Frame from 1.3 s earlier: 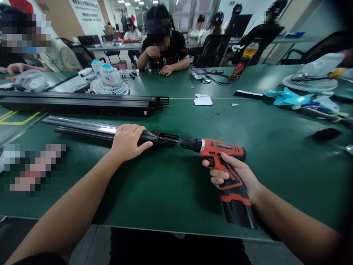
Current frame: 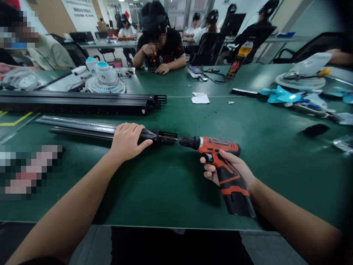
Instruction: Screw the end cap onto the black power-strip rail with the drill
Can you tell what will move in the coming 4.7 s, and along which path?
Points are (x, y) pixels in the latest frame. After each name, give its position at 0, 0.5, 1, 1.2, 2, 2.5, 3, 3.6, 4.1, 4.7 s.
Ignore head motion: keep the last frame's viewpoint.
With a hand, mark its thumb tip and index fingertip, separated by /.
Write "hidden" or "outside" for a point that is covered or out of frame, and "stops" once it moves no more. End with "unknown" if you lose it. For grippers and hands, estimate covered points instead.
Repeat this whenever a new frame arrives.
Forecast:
right hand: (216, 151)/(205, 153) (217, 153)/(205, 159) (215, 153)/(203, 155) (216, 152)/(203, 156) (224, 148)/(205, 154) (226, 148)/(208, 152) (228, 155)/(207, 159) (225, 151)/(206, 161) stops

